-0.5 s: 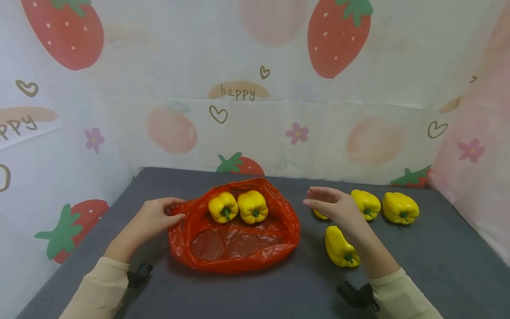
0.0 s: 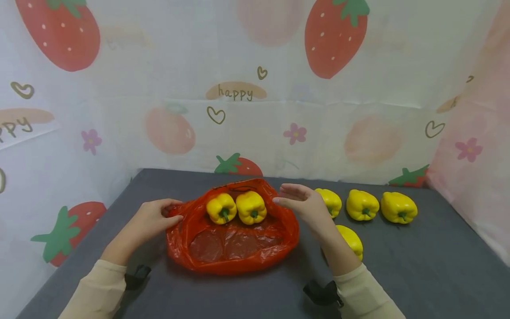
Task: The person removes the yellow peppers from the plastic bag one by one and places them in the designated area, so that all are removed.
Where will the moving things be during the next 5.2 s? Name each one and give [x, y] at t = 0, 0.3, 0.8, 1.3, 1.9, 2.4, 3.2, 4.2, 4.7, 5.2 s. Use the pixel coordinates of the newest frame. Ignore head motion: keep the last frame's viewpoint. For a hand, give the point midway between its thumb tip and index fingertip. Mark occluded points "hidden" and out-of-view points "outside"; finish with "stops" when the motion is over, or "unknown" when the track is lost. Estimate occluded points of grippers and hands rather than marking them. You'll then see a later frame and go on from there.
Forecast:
yellow bell pepper: [251, 207] [251, 207] [251, 207] [251, 207] [250, 207] [249, 208] [253, 209] [259, 210] [276, 209] [296, 210]
right hand: [274, 190] [265, 190] [251, 193] [247, 194] [247, 196] [248, 197] [253, 200] [261, 201] [277, 200] [296, 202]

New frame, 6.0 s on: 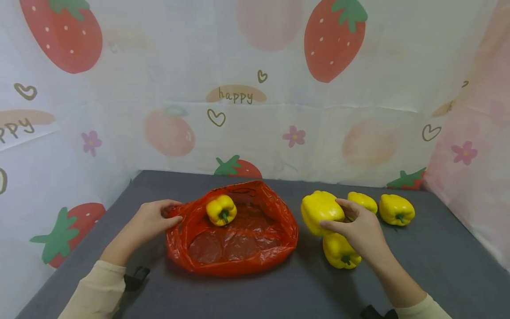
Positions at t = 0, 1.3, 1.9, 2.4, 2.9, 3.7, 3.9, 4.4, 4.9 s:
yellow bell pepper: [322, 213] [367, 217] [382, 227] [386, 236] [388, 242] [386, 246] stops
right hand: [320, 205] [368, 211] [381, 217] [384, 224] [383, 230] [381, 233] [380, 234] [380, 233] [360, 210]

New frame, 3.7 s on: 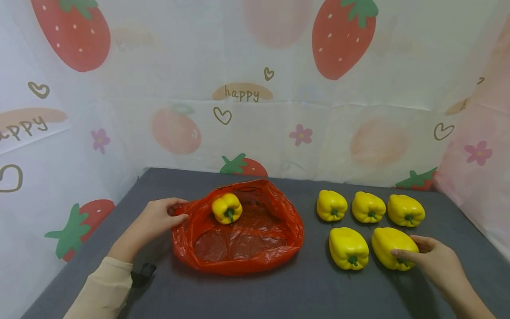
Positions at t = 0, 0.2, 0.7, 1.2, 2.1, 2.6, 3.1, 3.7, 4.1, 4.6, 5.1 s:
right hand: [389, 235] [388, 235] [388, 234] [368, 211] [287, 203] [265, 201] [248, 201] [231, 199] [225, 197] stops

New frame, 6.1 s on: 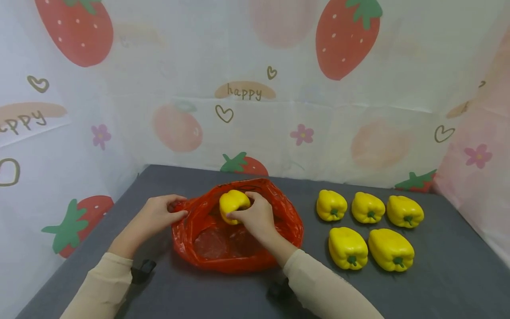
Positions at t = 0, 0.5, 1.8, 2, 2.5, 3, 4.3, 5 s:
yellow bell pepper: [234, 206] [244, 210] [279, 210] [285, 210] [304, 208] [324, 207] [362, 210] [387, 212]
right hand: [235, 199] [244, 202] [279, 203] [285, 203] [303, 201] [322, 200] [358, 203] [384, 206]

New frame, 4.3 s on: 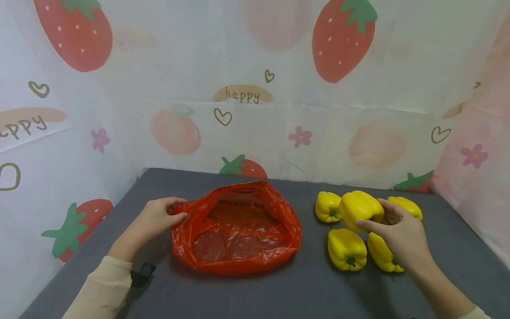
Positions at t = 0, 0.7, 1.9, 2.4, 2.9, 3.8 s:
yellow bell pepper: [361, 211] [386, 213] [417, 224] [429, 231] [434, 240] hidden
right hand: [357, 204] [383, 206] [416, 215] [428, 223] [430, 233] unknown

